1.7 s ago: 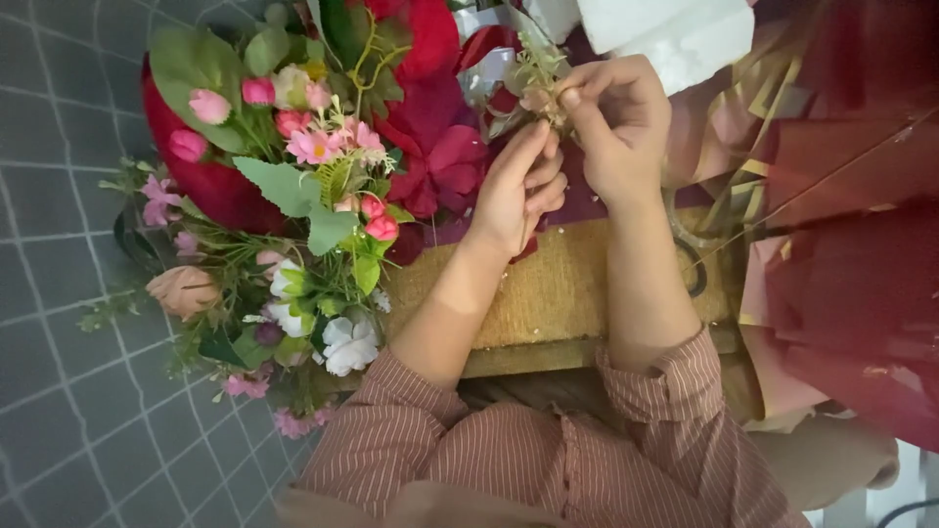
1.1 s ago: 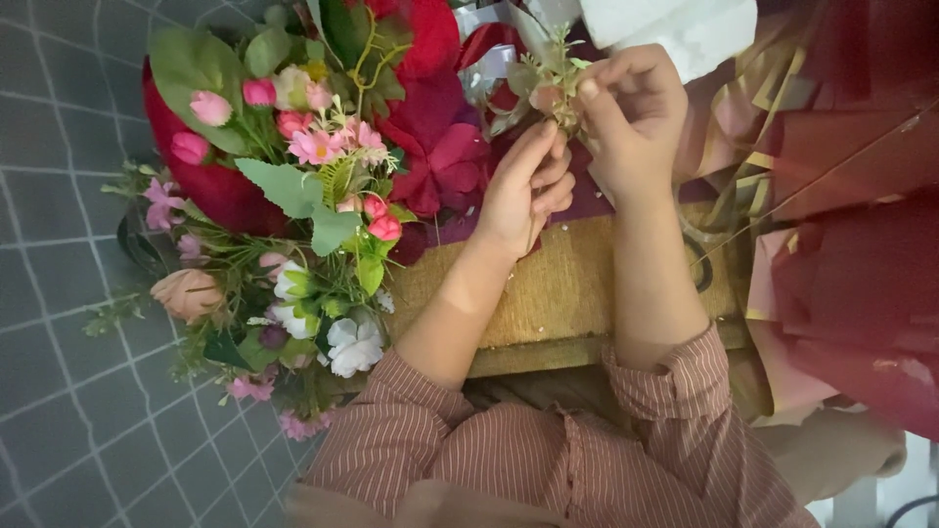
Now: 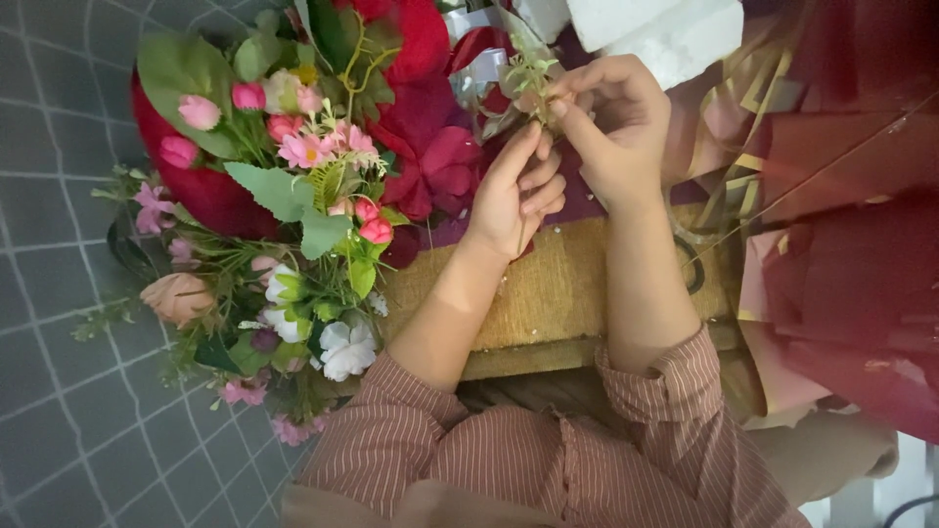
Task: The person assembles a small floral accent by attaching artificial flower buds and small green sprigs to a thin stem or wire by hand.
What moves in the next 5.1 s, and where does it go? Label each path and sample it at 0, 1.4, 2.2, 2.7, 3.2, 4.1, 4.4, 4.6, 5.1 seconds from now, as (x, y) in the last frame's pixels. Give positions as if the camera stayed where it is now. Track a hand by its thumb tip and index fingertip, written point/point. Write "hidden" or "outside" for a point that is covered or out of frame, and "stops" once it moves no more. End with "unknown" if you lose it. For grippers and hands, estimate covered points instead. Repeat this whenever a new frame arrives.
right hand: (554, 96)/(576, 87) (577, 82)/(595, 92) (550, 99)/(582, 89) (557, 94)/(600, 101) (566, 90)/(593, 97) (542, 100)/(581, 91) (547, 96)/(575, 81) (544, 98)/(567, 82) (546, 94)/(587, 96)

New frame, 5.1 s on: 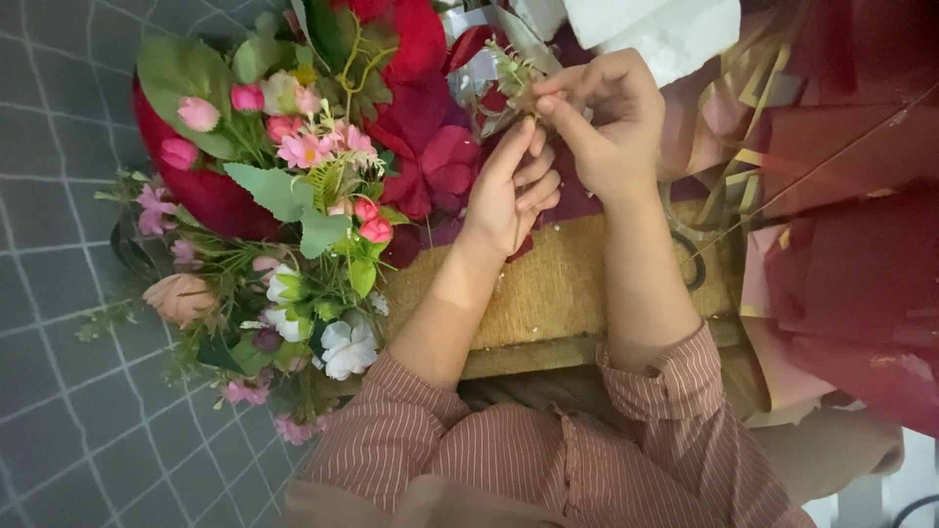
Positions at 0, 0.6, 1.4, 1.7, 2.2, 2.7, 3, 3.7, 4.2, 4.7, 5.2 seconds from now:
peach artificial rose with green sprigs on a thin stem: (516, 79) (534, 92) (516, 78) (520, 79) (526, 84) (531, 84) (532, 86) (524, 85) (525, 84) (531, 88) (542, 90)
left hand: (528, 120)/(535, 154) (542, 126)/(545, 159) (522, 120)/(531, 152) (526, 121)/(535, 153) (533, 124)/(539, 155) (530, 124)/(536, 155) (527, 128)/(543, 141) (527, 131)/(544, 137) (530, 128)/(544, 133) (539, 132)/(555, 139) (550, 136)/(564, 143)
right hand: (541, 93)/(582, 95) (578, 74)/(609, 96) (540, 103)/(573, 92) (542, 100)/(580, 98) (559, 87)/(586, 100) (575, 78)/(596, 88) (618, 77)/(627, 77) (538, 121)/(541, 99) (540, 102)/(548, 96) (561, 90)/(558, 93) (584, 81)/(573, 108)

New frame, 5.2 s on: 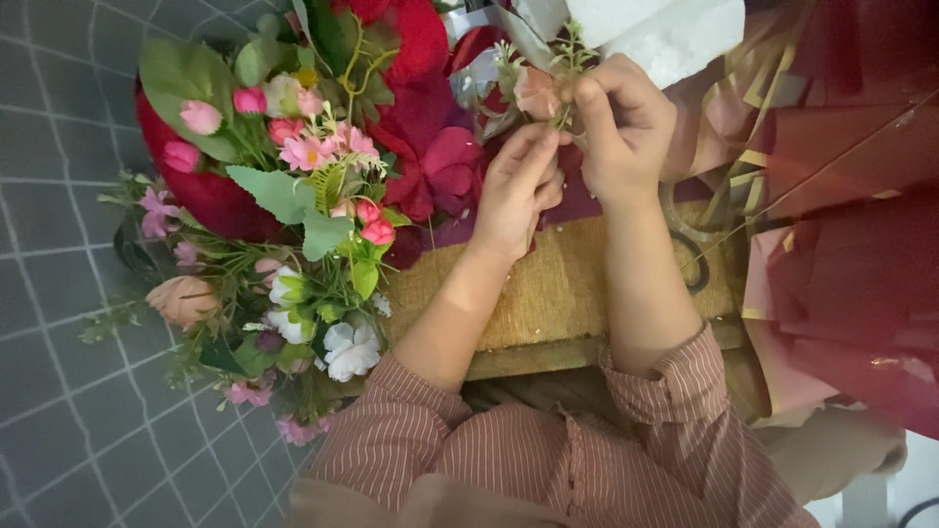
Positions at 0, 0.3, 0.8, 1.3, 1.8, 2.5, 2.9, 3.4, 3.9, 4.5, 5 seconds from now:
right hand: (585, 80)/(574, 108) (592, 87)/(561, 96) (560, 102)/(557, 95) (559, 105)/(556, 102) (553, 104)/(557, 96) (572, 91)/(569, 92) (578, 85)/(569, 91) (571, 103)/(564, 94) (552, 104)/(564, 99) (558, 102)/(566, 104) (568, 96)/(571, 102)

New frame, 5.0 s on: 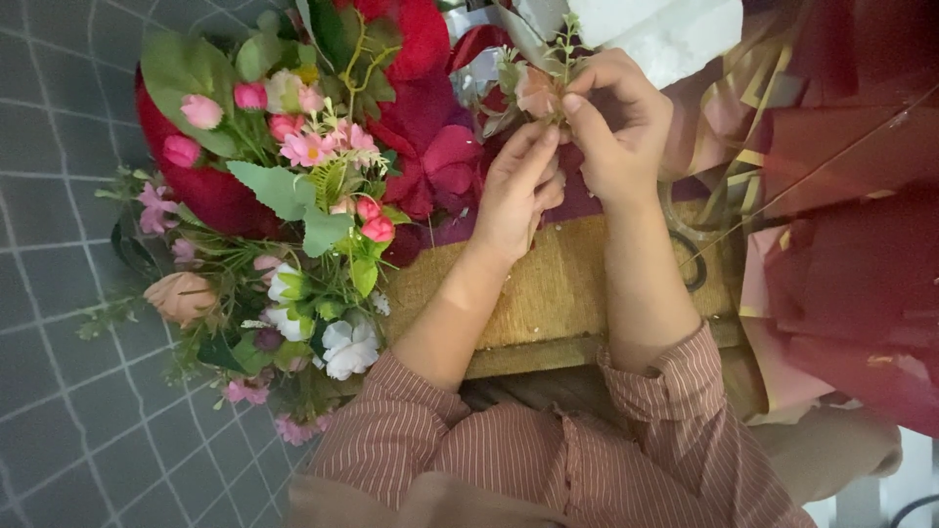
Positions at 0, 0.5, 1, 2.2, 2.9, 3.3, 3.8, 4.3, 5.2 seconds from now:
peach artificial rose with green sprigs on a thin stem: (541, 89) (542, 90) (543, 90) (503, 96) (504, 95) (503, 95) (508, 96) (514, 97) (519, 97)
left hand: (554, 135)/(564, 138) (551, 136)/(565, 143) (550, 136)/(564, 143) (527, 141)/(523, 127) (531, 141)/(528, 125) (530, 141)/(527, 128) (533, 143)/(528, 131) (537, 143)/(535, 132) (542, 144)/(542, 136)
right hand: (570, 95)/(572, 101) (573, 89)/(572, 95) (581, 90)/(575, 89) (567, 126)/(563, 115) (547, 122)/(551, 108) (546, 117)/(547, 103) (553, 107)/(555, 101) (559, 105)/(560, 100) (581, 103)/(567, 97)

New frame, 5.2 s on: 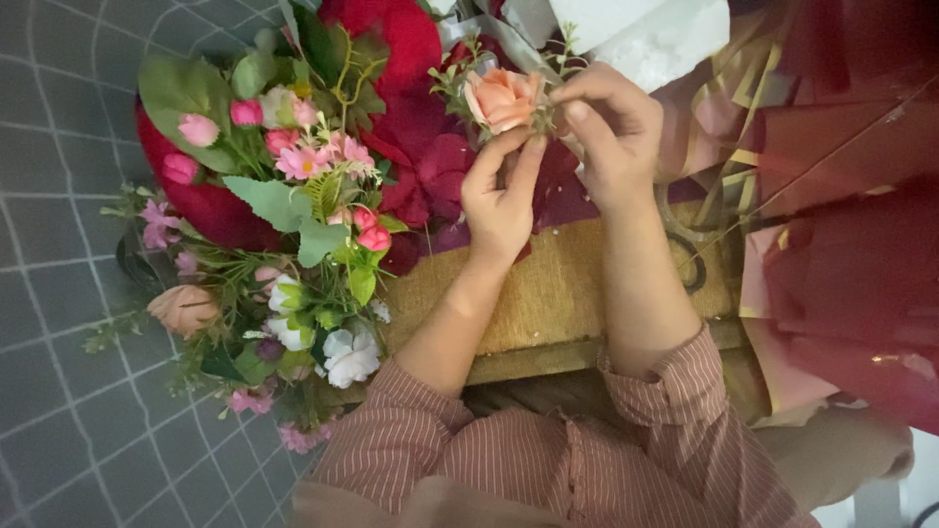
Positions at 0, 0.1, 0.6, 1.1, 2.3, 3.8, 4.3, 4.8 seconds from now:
right hand: (570, 102)/(557, 97) (584, 104)/(566, 91) (607, 93)/(613, 96) (590, 95)/(579, 88) (550, 106)/(559, 79) (550, 97)/(556, 88) (568, 84)/(559, 93) (587, 79)/(568, 101)

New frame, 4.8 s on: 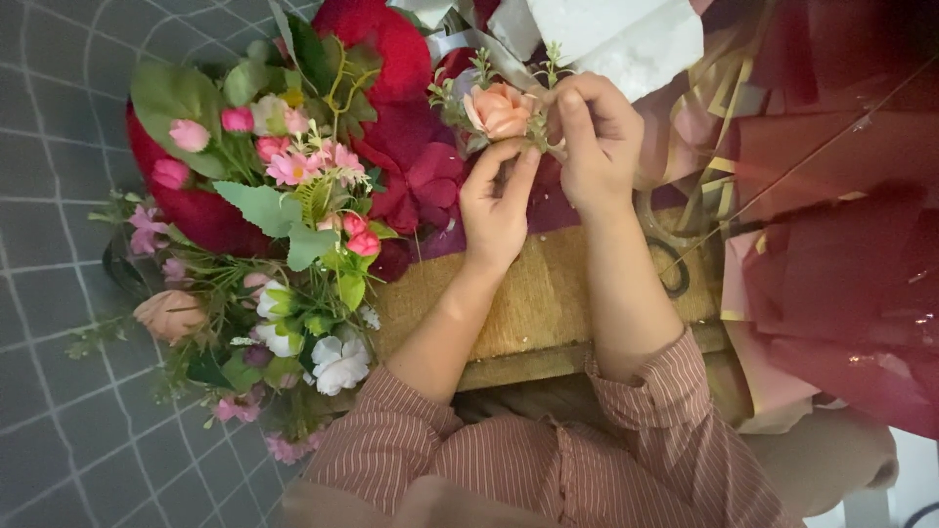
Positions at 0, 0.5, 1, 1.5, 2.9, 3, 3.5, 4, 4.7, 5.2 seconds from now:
left hand: (531, 155)/(535, 152) (527, 157)/(532, 150) (527, 157)/(529, 150) (523, 155)/(527, 146) (522, 153)/(523, 142) (518, 154)/(522, 141) (512, 151)/(530, 148) (518, 153)/(536, 154) (527, 156)/(543, 155) (531, 159)/(544, 156)
right hand: (569, 90)/(552, 112) (564, 113)/(548, 94) (548, 118)/(546, 107) (540, 113)/(546, 109) (594, 99)/(571, 100) (598, 98)/(579, 102) (563, 107)/(550, 102) (556, 109)/(546, 90) (560, 110)/(544, 91) (551, 113)/(545, 102)

